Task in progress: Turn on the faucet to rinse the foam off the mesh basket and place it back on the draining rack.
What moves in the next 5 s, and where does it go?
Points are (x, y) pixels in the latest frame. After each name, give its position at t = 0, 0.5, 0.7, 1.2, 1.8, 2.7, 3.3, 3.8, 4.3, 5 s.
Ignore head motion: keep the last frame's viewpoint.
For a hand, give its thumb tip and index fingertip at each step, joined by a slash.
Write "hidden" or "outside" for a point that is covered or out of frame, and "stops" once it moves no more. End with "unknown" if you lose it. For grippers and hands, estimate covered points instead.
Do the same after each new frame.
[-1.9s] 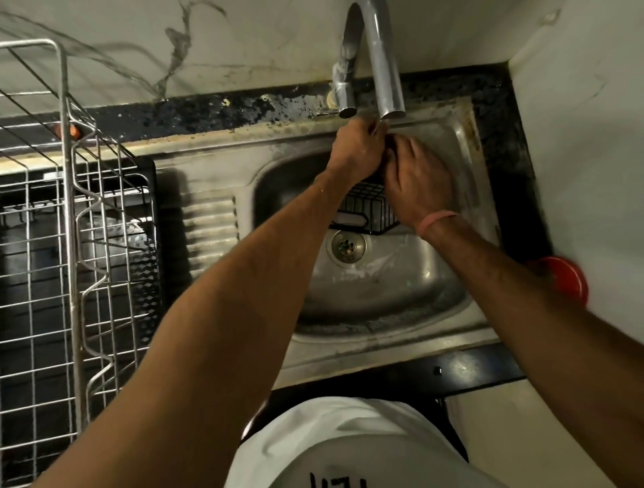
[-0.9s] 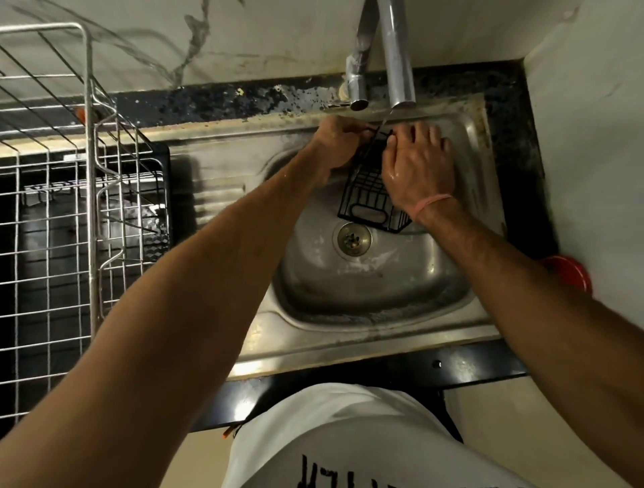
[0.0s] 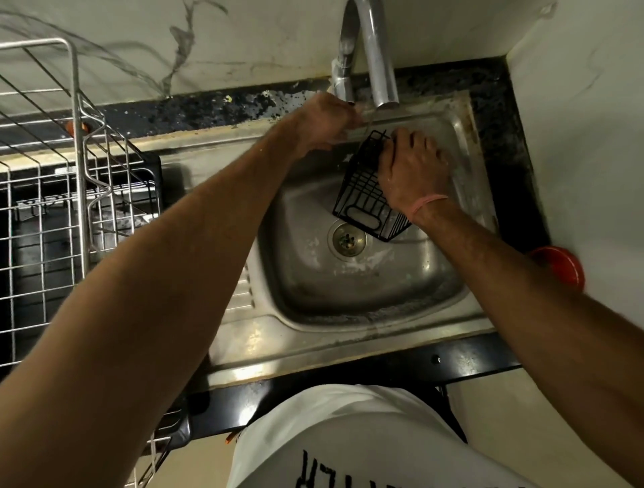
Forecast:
black wire mesh basket: (373, 189) (372, 193) (369, 196) (364, 202) (351, 200) (345, 194) (327, 202) (332, 215) (330, 234) (339, 225)
left hand: (361, 114)/(360, 120) (371, 146)/(366, 145) (359, 152)/(360, 148) (361, 129)/(363, 165) (340, 136)/(342, 152) (322, 138)/(328, 161) (285, 153)/(288, 162) (288, 202)/(269, 202) (293, 260)/(292, 263) (330, 243)/(297, 224)
right hand: (393, 144)/(402, 142) (389, 148)/(396, 151) (375, 147)/(387, 149) (366, 156)/(365, 153) (363, 141)/(365, 160) (354, 139)/(355, 150) (304, 139)/(304, 140) (368, 223)/(383, 187) (374, 201)/(374, 202) (359, 180)/(350, 185)

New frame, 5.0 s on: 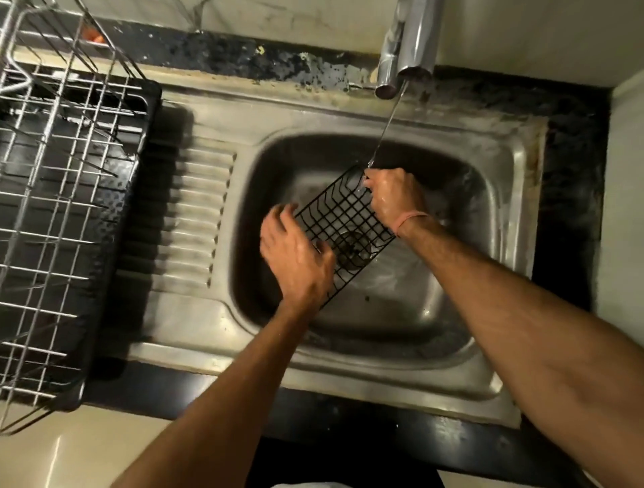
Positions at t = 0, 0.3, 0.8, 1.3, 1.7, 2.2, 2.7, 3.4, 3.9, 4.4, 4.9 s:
black wire mesh basket: (340, 229) (343, 246) (346, 255) (348, 252) (345, 251) (366, 247) (368, 238) (373, 248) (375, 209) (385, 201) (375, 220)
left hand: (324, 246)/(293, 213) (330, 201)/(323, 213) (323, 214)/(320, 230) (321, 211)/(318, 228) (314, 207)/(307, 217) (327, 182)/(361, 213) (356, 204)/(363, 198) (372, 230)/(393, 252) (382, 116)/(402, 142) (342, 117)/(366, 126) (340, 217)/(337, 197)
right hand: (380, 187)/(369, 189) (347, 171)/(350, 171) (348, 185)/(353, 189) (382, 194)/(384, 190) (396, 200)/(395, 192) (368, 162)/(375, 161) (356, 245)/(367, 207) (364, 188)/(359, 174) (396, 145)/(397, 137) (366, 201)/(423, 156) (422, 196)/(449, 160)

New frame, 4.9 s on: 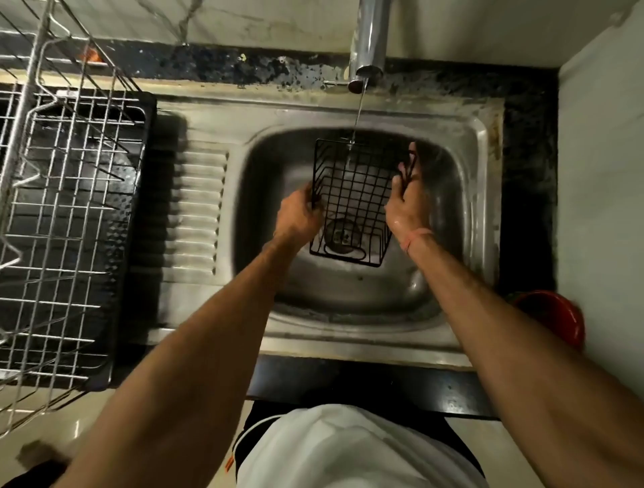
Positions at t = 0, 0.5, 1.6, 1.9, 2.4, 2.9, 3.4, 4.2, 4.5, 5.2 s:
black wire mesh basket: (357, 201) (358, 217) (345, 240) (345, 240) (345, 240) (345, 240) (340, 233) (303, 213) (211, 236) outside
chrome faucet lever: (335, 83) (335, 83) (335, 83) (334, 75) (341, 73) (347, 57) stops
left hand: (327, 203)/(323, 185) (324, 218)/(319, 216) (353, 112)/(335, 97) (357, 125)/(345, 87) (341, 107)/(338, 87) (345, 129)/(342, 71) (321, 253)/(321, 228) (264, 206)/(276, 182) (175, 219)/(176, 162) outside
right hand: (399, 178)/(420, 143) (386, 223)/(390, 203) (402, 87)/(418, 81) (402, 85)/(413, 83) (406, 115)/(407, 100) (391, 111)/(403, 80) (374, 253)/(385, 213) (364, 220)/(383, 178) (322, 211)/(352, 149) outside

